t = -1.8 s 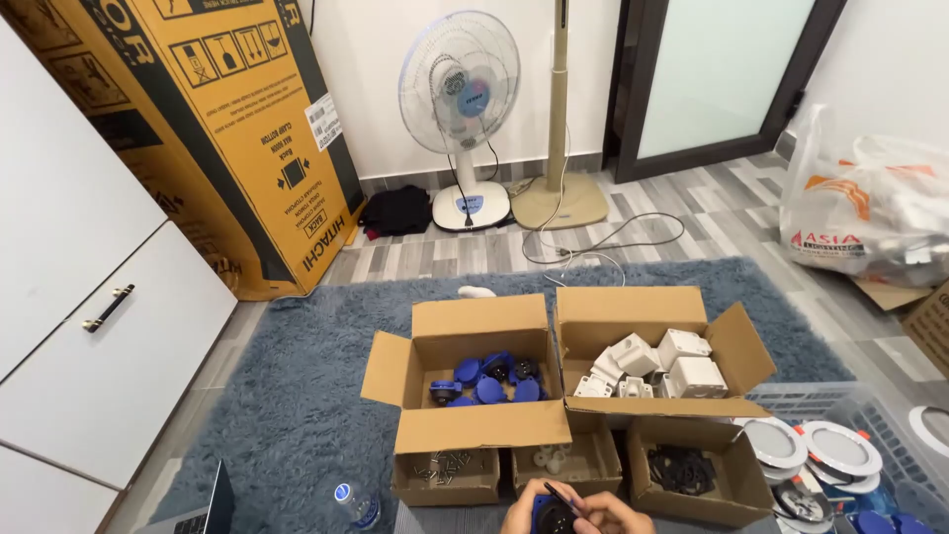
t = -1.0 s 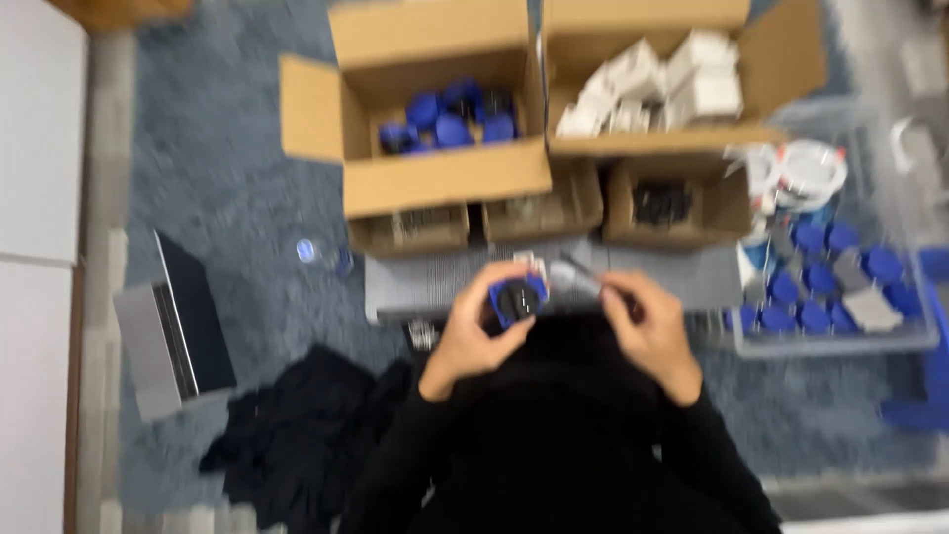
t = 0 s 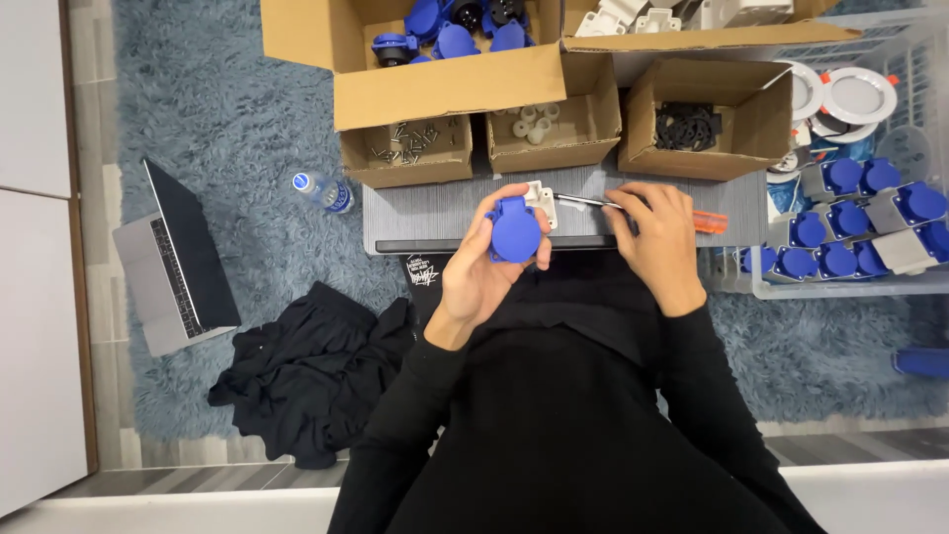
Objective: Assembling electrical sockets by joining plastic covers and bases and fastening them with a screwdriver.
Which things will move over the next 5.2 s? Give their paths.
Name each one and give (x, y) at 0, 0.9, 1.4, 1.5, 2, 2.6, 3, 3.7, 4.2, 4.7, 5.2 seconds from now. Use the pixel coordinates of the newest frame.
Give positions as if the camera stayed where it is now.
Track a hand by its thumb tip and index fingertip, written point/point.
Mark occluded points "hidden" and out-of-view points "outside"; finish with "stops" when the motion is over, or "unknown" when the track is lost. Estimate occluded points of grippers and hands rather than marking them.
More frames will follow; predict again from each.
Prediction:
blue socket cover with black insert: (515, 231) (531, 244) (529, 241) (529, 232) (530, 229) (511, 194) (504, 156) (484, 149) (504, 134) (542, 111) (543, 86)
orange-handled screwdriver: (652, 214) (674, 196) stops
left hand: (484, 220)/(522, 186) (506, 224)/(543, 198) (508, 218)/(547, 197) (509, 216)/(548, 195) (510, 208)/(552, 190) (479, 156)/(540, 151) (464, 117)/(516, 95) (494, 168)/(469, 92) (502, 151)/(489, 81) (535, 131)/(525, 55) (537, 95)/(531, 34)
right hand: (606, 206)/(606, 196) (526, 263)/(530, 218) (525, 257)/(529, 212) (525, 254)/(531, 210) (525, 247)/(533, 201) (566, 212)/(546, 177) (510, 213)/(522, 135) (514, 168)/(525, 127) (542, 160)/(536, 137) (570, 146)/(572, 90) (571, 113)/(573, 66)

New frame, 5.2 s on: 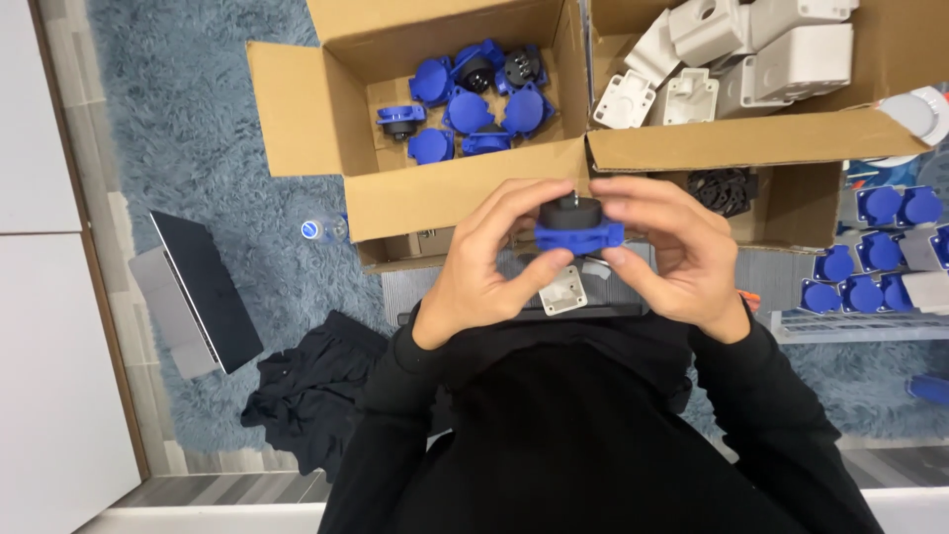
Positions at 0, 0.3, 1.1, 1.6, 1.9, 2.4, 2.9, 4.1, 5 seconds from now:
blue socket cover with black insert: (577, 227) (575, 219) (516, 211) (419, 164) (458, 118) (498, 100) stops
white plastic socket base: (560, 291) (560, 291) (560, 291) (560, 291) (552, 286) (553, 285) (580, 248) (560, 219) (556, 282)
left hand: (571, 252)/(566, 178) (577, 255)/(565, 184) (534, 221)/(532, 154) (412, 140)/(420, 109) (475, 138)/(468, 70) (502, 200)/(505, 150) (578, 297)/(573, 185) (572, 242)/(549, 182) (563, 300)/(546, 252)
right hand: (605, 248)/(610, 195) (613, 231)/(616, 182) (601, 221)/(606, 181) (571, 290)/(557, 270) (543, 313)/(537, 280) (560, 317)/(536, 260) (568, 287)/(602, 210) (610, 246)/(611, 224) (605, 288)/(598, 286)

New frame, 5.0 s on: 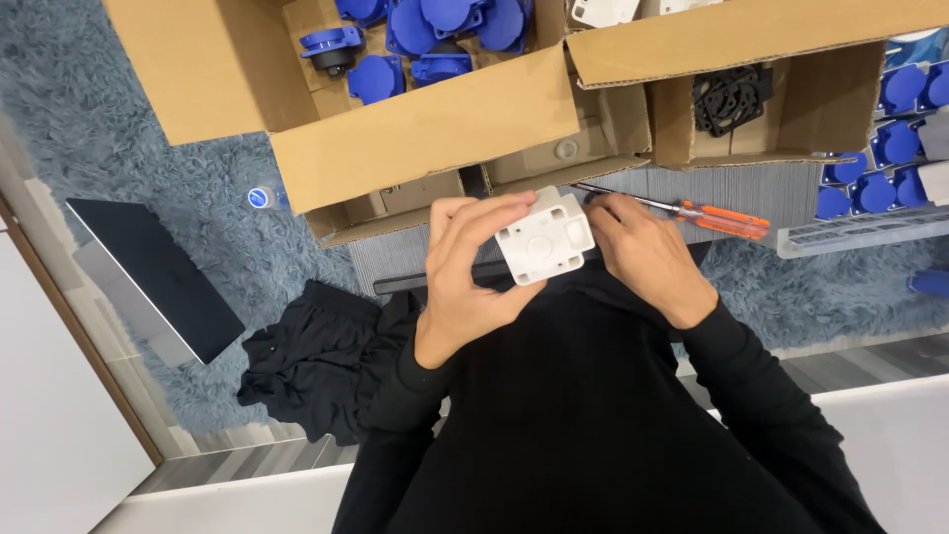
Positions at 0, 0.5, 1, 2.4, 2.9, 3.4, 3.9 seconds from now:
small white strip: hidden (628, 226) (558, 223) (552, 219) (551, 221) (551, 226) (575, 240)
left hand: (554, 256)/(528, 204) (562, 267)/(543, 211) (562, 259)/(548, 206) (560, 251)/(548, 201) (562, 252)/(550, 200) (554, 247)/(547, 197) (559, 247)/(531, 190)
right hand: (599, 226)/(591, 225) (628, 230)/(647, 215) (563, 217)/(561, 218) (561, 210)/(560, 214) (561, 211)/(560, 215) (561, 213)/(557, 220) (584, 228)/(576, 227)

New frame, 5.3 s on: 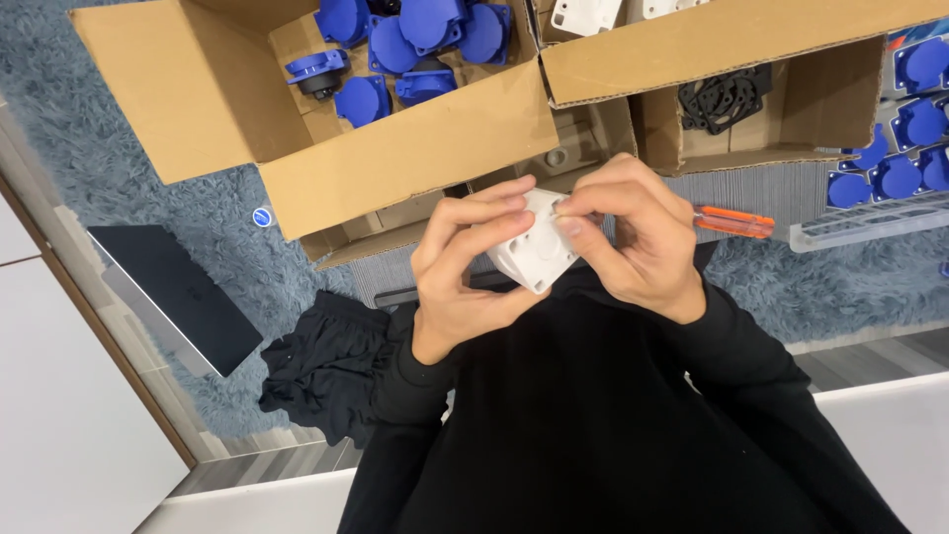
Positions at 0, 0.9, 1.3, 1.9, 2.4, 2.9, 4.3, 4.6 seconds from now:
white plastic socket base: (534, 243) (581, 194) (673, 49) outside outside outside hidden hidden
small white strip: (555, 214) hidden hidden hidden hidden (567, 255) (556, 273) hidden
assembled white and blue socket: hidden hidden hidden hidden hidden hidden (849, 252) (536, 299)
left hand: (566, 265)/(531, 215) (594, 254)/(563, 109) (665, 136)/outside outside (598, 168)/(655, 148) (529, 332)/(549, 330) (525, 316)/(531, 301) (542, 315)/(548, 285)
right hand: (566, 207)/(560, 203) (608, 241)/(610, 234) (584, 274)/(579, 269) (585, 268)/(582, 265) (565, 260)/(559, 255) (585, 256)/(576, 250) (811, 271)/(901, 235) (540, 300)/(538, 269)

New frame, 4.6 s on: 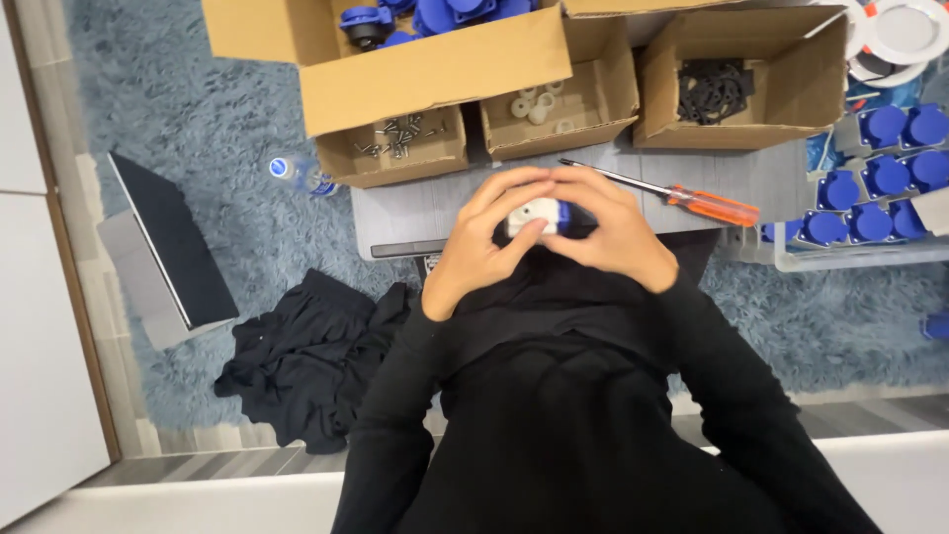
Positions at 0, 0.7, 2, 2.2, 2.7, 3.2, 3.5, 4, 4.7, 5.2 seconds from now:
assembled white and blue socket: (538, 217) (525, 206) stops
small white threaded plug: (526, 212) (511, 200) (513, 200) (512, 200) (513, 199) (511, 200) (501, 191) (443, 156) (504, 141) hidden
left hand: (544, 220)/(553, 185) (527, 208)/(510, 196) (527, 208)/(531, 187) (543, 213)/(529, 179) (528, 206)/(531, 180) (520, 205)/(529, 191) (517, 205)/(499, 189) (422, 146)/(457, 138) (507, 142)/(517, 128) (528, 195)/(528, 179)
right hand: (540, 235)/(543, 194) (525, 224)/(525, 183) (526, 223)/(531, 184) (527, 222)/(532, 185) (525, 223)/(531, 184) (526, 224)/(530, 183) (526, 224)/(529, 182) (525, 222)/(530, 181) (529, 234)/(530, 186) (568, 236)/(580, 181)

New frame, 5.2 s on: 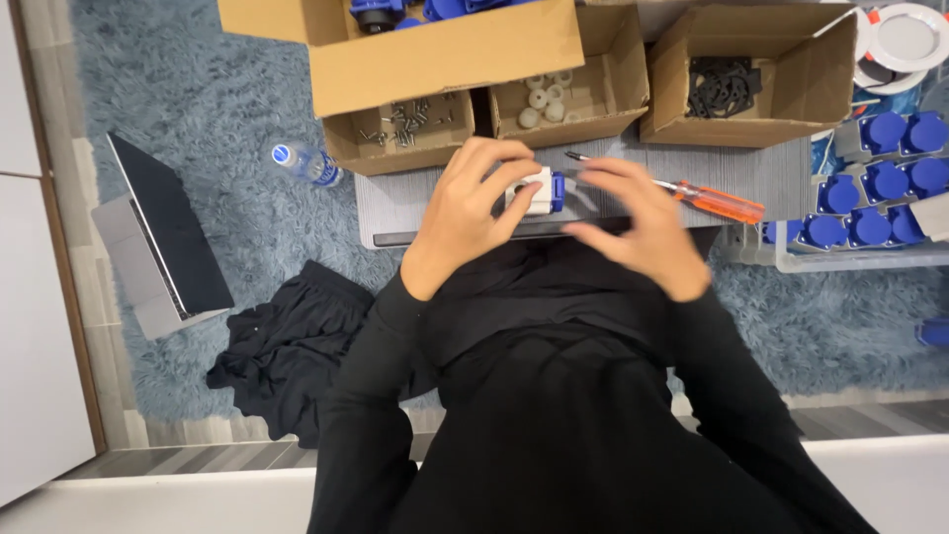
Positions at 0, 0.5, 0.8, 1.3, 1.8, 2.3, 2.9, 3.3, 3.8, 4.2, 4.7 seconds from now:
orange-handled screwdriver: (681, 188) (678, 189) (710, 202) (690, 213) (684, 217) (680, 217) stops
left hand: (535, 185)/(536, 168) (563, 218)/(556, 173) (559, 215)/(557, 175) (561, 214)/(558, 176) (560, 215)/(557, 175) (560, 214)/(558, 173) (559, 212)/(557, 173) (553, 216)/(558, 171) (547, 215)/(556, 165) stops
right hand: (572, 231)/(586, 175) (688, 212)/(714, 188) (761, 217)/(783, 202) (743, 219)/(762, 207) (729, 222)/(737, 209) (726, 215)/(720, 208) (711, 237)/(725, 205) (719, 224)/(731, 207) (715, 216)/(719, 202) (715, 206)/(707, 194) (717, 209)/(713, 198)

